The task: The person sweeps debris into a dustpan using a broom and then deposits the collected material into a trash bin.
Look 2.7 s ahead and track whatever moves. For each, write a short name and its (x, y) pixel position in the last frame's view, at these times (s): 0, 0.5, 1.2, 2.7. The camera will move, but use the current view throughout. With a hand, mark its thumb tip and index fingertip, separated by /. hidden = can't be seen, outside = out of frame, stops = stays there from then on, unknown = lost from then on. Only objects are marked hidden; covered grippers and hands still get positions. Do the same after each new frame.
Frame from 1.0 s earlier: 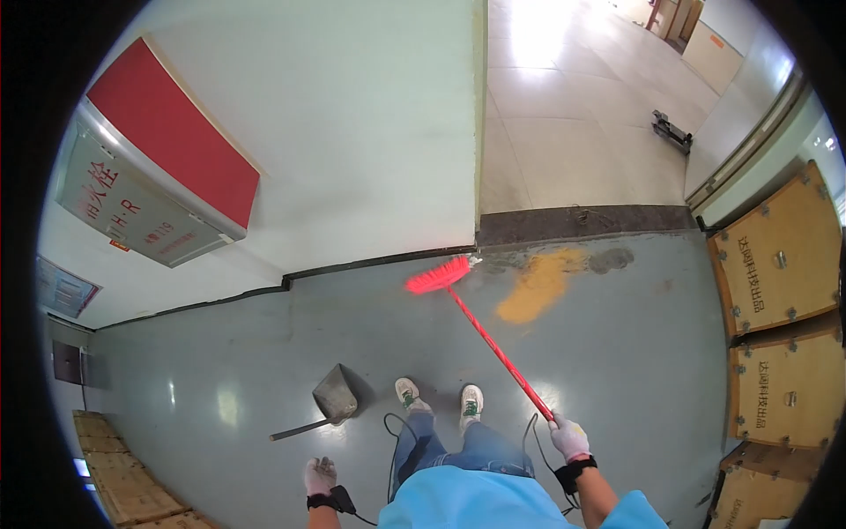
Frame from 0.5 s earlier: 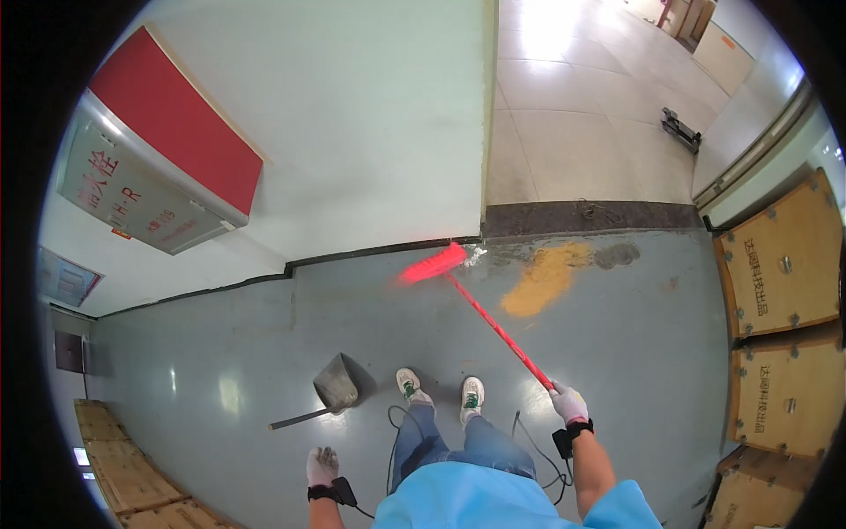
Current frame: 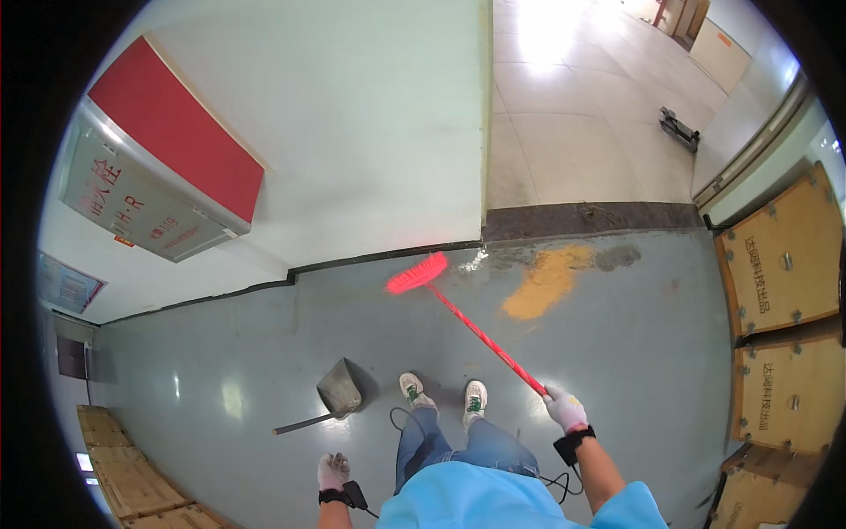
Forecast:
red broom: (471, 324) (490, 332) (500, 331) (550, 334)
right hand: (546, 396)/(548, 388) (553, 422)/(557, 412) (557, 424)/(561, 416) (591, 437)/(596, 424)

